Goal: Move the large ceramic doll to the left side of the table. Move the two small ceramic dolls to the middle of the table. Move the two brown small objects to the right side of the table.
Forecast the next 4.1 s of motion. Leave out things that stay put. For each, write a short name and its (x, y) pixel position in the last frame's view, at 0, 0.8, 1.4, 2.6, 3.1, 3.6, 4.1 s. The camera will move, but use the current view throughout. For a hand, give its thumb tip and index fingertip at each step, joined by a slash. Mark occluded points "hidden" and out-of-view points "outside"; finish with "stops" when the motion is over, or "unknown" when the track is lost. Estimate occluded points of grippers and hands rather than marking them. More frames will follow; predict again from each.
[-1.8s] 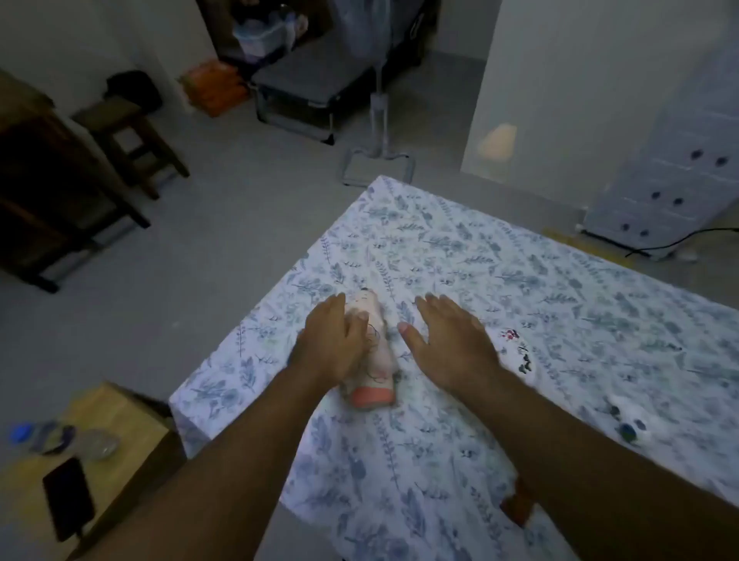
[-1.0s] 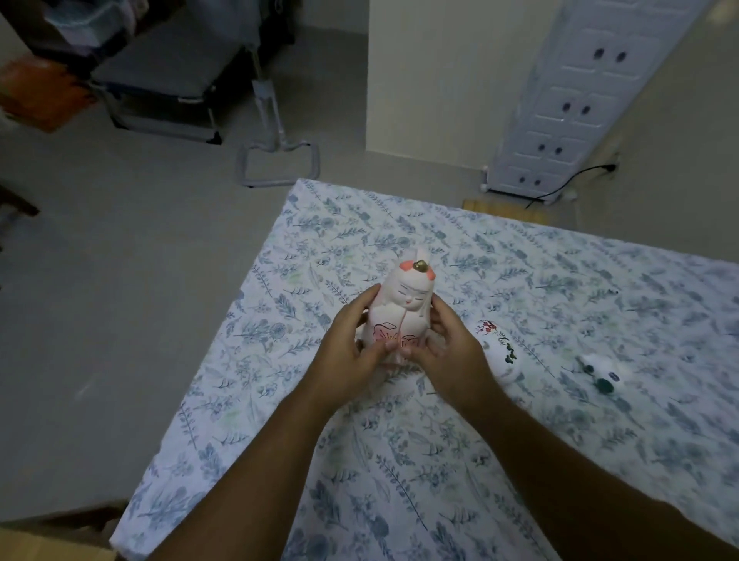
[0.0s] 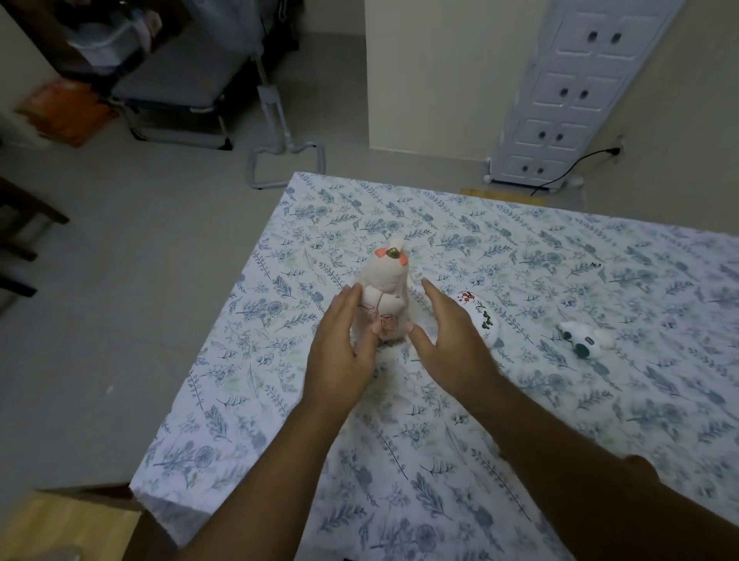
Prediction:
white painted ceramic figurine: (477, 317) (477, 317) (477, 316) (475, 335) (482, 333) (460, 330) (460, 330)
tiny white ceramic figurine: (585, 339) (585, 339) (581, 332) (535, 354) (539, 352) (552, 355) (552, 355)
left hand: (378, 322)/(355, 284) (537, 400)/(498, 361) (501, 312)/(453, 310) (474, 338)/(484, 317) (490, 353)/(496, 303) (548, 437)/(530, 400) (544, 455)/(534, 432)
right hand: (407, 322)/(421, 281) (607, 402)/(613, 362) (582, 331)/(593, 321) (542, 369)/(534, 340) (534, 367)/(539, 330) (624, 448)/(626, 424) (620, 476)/(629, 457)

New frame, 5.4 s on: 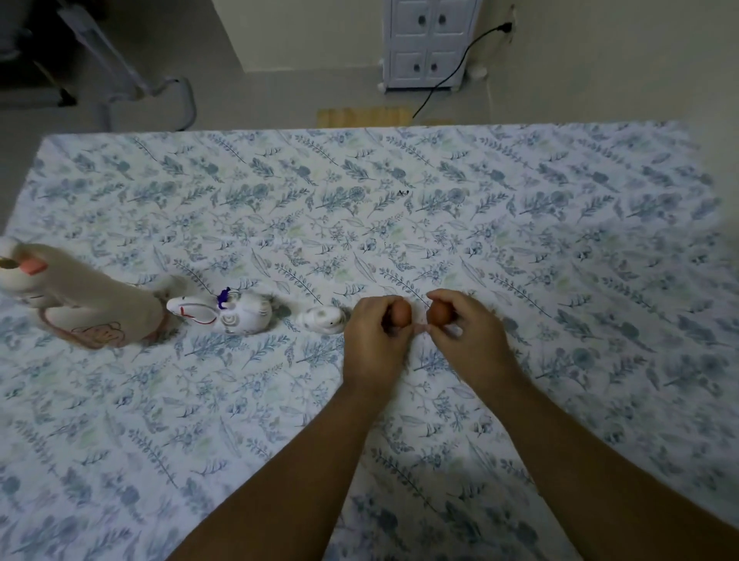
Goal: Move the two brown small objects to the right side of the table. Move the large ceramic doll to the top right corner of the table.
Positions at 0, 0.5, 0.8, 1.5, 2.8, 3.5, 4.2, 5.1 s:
large cream ceramic doll: (87, 301) (87, 301) (87, 301) (87, 301) (130, 258) outside outside outside
left hand: (417, 328)/(400, 325) (407, 330)/(407, 317) (408, 343)/(397, 311) (119, 391)/(73, 343) outside outside outside (644, 172)/(632, 149)
right hand: (428, 327)/(431, 296) (440, 333)/(433, 314) (434, 337)/(446, 294) (147, 388)/(167, 320) (39, 372)/(35, 230) outside outside (687, 219)/(728, 195)

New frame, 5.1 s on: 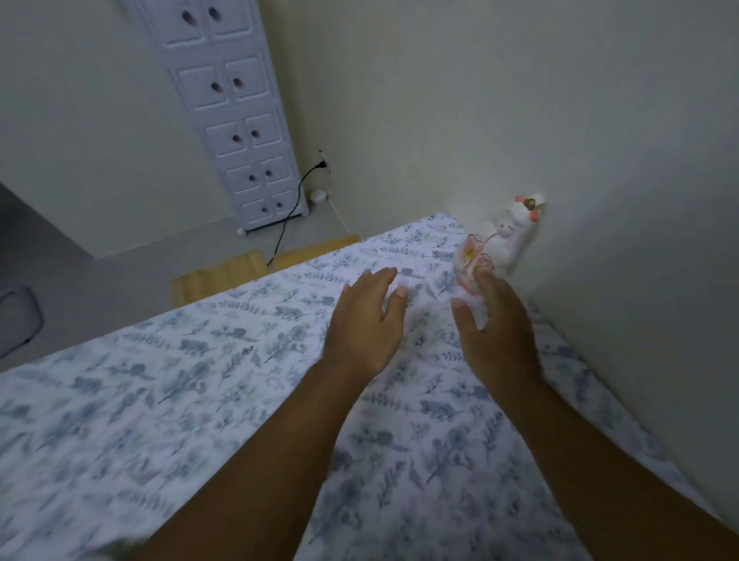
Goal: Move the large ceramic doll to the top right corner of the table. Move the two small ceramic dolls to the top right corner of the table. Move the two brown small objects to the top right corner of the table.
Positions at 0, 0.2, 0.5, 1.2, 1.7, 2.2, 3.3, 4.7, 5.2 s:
white painted ceramic figurine: outside outside outside outside (357, 389) (511, 319) (516, 315) (510, 320) (510, 320)
tiny white ceramic figurine: hidden hidden hidden (187, 533) (436, 392) (539, 356) (540, 363) stops
small brown wooden figure: (313, 470) (313, 470) (313, 470) (313, 470) (313, 470) (313, 470) (313, 470) (313, 470) (329, 481)
left hand: (394, 293)/(387, 271) (286, 378)/(281, 341) (132, 556)/(111, 478) outside (349, 421)/(349, 380) (506, 335)/(504, 312) (516, 334)/(508, 305) (267, 537)/(262, 511) (294, 508)/(291, 493)
right hand: (449, 305)/(467, 277) (341, 383)/(352, 341) (167, 546)/(189, 463) (181, 556)/(176, 501) (418, 408)/(422, 367) (527, 362)/(546, 333) (521, 367)/(547, 349) (315, 513)/(322, 443) (330, 506)/(329, 477)

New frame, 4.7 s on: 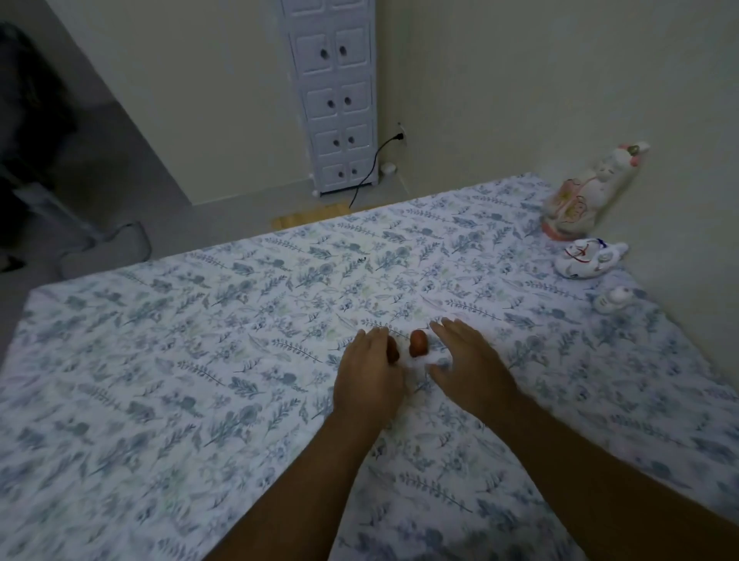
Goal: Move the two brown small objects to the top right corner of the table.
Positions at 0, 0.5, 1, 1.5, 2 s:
small brown wooden figure: (391, 349) (406, 343) (587, 351) (670, 334) (664, 334)
small brown wooden figure: (418, 344) (437, 346) (638, 366) (703, 355) (690, 357)
left hand: (396, 367)/(393, 350) (412, 356)/(411, 345) (587, 368)/(595, 358) (668, 342)/(688, 322) (672, 347)/(683, 320)
right hand: (427, 363)/(433, 318) (440, 358)/(440, 339) (632, 368)/(642, 355) (702, 354)/(703, 351) (687, 358)/(688, 364)

